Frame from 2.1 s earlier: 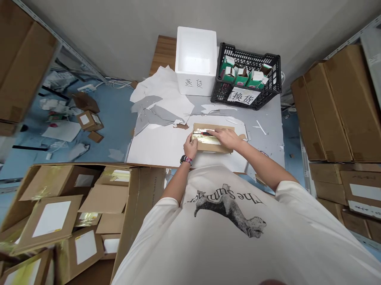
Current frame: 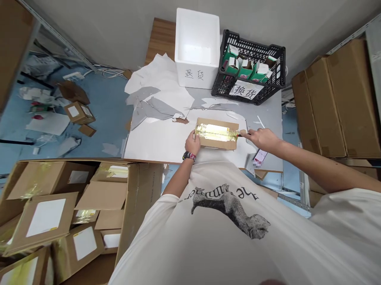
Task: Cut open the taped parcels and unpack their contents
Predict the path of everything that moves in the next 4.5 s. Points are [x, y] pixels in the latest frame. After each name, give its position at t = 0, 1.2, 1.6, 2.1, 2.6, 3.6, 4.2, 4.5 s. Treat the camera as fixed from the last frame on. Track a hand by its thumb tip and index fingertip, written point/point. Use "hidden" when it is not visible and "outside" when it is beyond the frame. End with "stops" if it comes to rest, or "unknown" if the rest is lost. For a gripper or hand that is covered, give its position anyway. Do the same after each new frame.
left hand: [198, 134]/[196, 130] [211, 137]/[208, 125] [210, 137]/[207, 125] [207, 137]/[205, 125] [207, 137]/[204, 125] [222, 134]/[222, 124] [224, 130]/[223, 122] [223, 130]/[223, 122]
right hand: [252, 139]/[241, 134] [249, 146]/[239, 138] [252, 144]/[240, 137] [251, 145]/[239, 139] [252, 145]/[239, 138] [244, 145]/[237, 138] [250, 144]/[239, 137] [252, 146]/[245, 140]

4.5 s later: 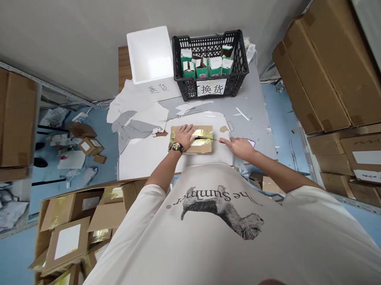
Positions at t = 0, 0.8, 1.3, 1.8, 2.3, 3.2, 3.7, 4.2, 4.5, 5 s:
red and black utility knife: [221, 141] [219, 136] [216, 136] [216, 136] [218, 137] [224, 137] [225, 141] [218, 138] [219, 138] [227, 128]
left hand: [197, 135]/[197, 127] [203, 136]/[203, 127] [203, 137]/[203, 127] [203, 137]/[204, 128] [204, 137]/[204, 128] [203, 130]/[204, 123] stops
right hand: [228, 145]/[222, 139] [223, 138]/[219, 136] [222, 137]/[218, 137] [221, 137]/[219, 139] [224, 138]/[220, 137] [227, 141]/[222, 134] [230, 147]/[225, 139] [222, 144]/[217, 135] [222, 146]/[218, 136] [232, 137]/[230, 125]

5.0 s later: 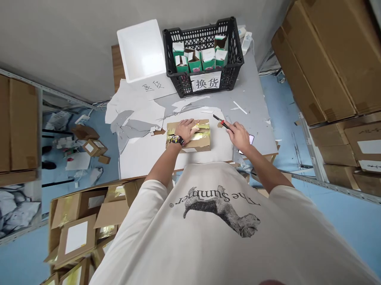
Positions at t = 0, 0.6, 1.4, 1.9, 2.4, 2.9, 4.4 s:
red and black utility knife: [224, 123] [210, 125] [206, 122] [222, 133] [220, 135] [220, 134] [218, 139]
left hand: [198, 128]/[199, 121] [201, 142]/[200, 139] [208, 150]/[206, 135] [206, 152]/[207, 139] [207, 152]/[207, 141] stops
right hand: [229, 132]/[227, 120] [206, 132]/[208, 120] [206, 131]/[204, 122] [221, 131]/[218, 131] [221, 137]/[221, 138] [220, 136]/[224, 136] [218, 144]/[223, 146]

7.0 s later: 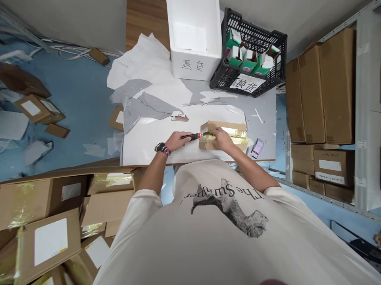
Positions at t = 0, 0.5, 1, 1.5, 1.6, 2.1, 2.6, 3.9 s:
red and black utility knife: [192, 136] [193, 136] [183, 138] [182, 144] [186, 145] [193, 136] [192, 128] [176, 141]
left hand: [192, 138]/[195, 135] [192, 138]/[196, 136] [182, 139]/[183, 136] [183, 147]/[183, 140] [186, 148]/[188, 141] [192, 140]/[198, 135] [187, 133]/[194, 129] [219, 132]/[223, 121]
right hand: [211, 142]/[211, 137] [213, 141]/[213, 141] [217, 135]/[213, 128] [213, 133]/[212, 122] [214, 133]/[212, 121] [213, 133]/[210, 123] [213, 134]/[211, 126] [227, 145]/[224, 139]

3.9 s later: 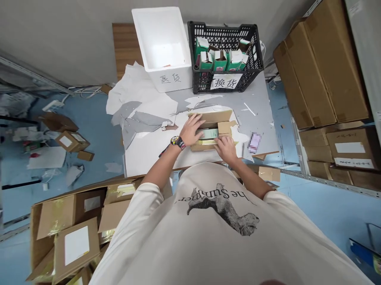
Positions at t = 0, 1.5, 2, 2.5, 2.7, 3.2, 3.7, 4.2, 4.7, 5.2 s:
small taped cardboard parcel: [210, 132] [212, 136] [212, 130] [214, 129] [215, 130] [213, 130] [213, 130] [211, 123] [214, 119] [215, 121]
green and white product carton: [208, 134] [208, 134] [208, 134] [208, 134] [208, 134] [204, 128] [208, 123] [214, 117] [235, 125] [211, 149]
left hand: [203, 134]/[206, 123] [196, 155]/[196, 131] [199, 148]/[194, 125] [202, 147]/[196, 122] [204, 146]/[194, 120] [200, 134]/[183, 121] [191, 132]/[182, 122] [187, 123]/[186, 114] [190, 124]/[184, 115] [213, 153]/[206, 142]
right hand: [214, 146]/[211, 140] [226, 140]/[224, 129] unknown

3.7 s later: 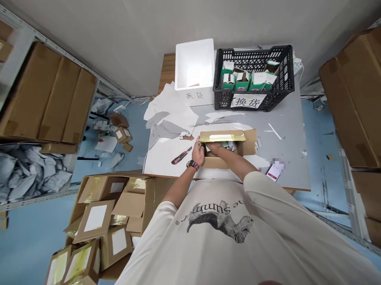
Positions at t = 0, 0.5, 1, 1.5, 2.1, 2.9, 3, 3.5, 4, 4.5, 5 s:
small taped cardboard parcel: [222, 148] [222, 141] [223, 138] [222, 141] stops
green and white product carton: [221, 140] [225, 135] [241, 150] [219, 166] [219, 167] [217, 166] [216, 166] [220, 169] [221, 179] stops
pink bottle: hidden hidden hidden hidden hidden [218, 162] [219, 160] [230, 151] [227, 147] [227, 147] [229, 143]
left hand: [203, 145]/[198, 135] [202, 136]/[203, 127] [202, 138]/[200, 128] [221, 171]/[218, 157] [221, 170]/[221, 161] [220, 166]/[220, 155] [221, 166]/[219, 156] [214, 161]/[216, 152] [223, 159]/[221, 147] [218, 150]/[229, 153] [220, 149]/[230, 151]

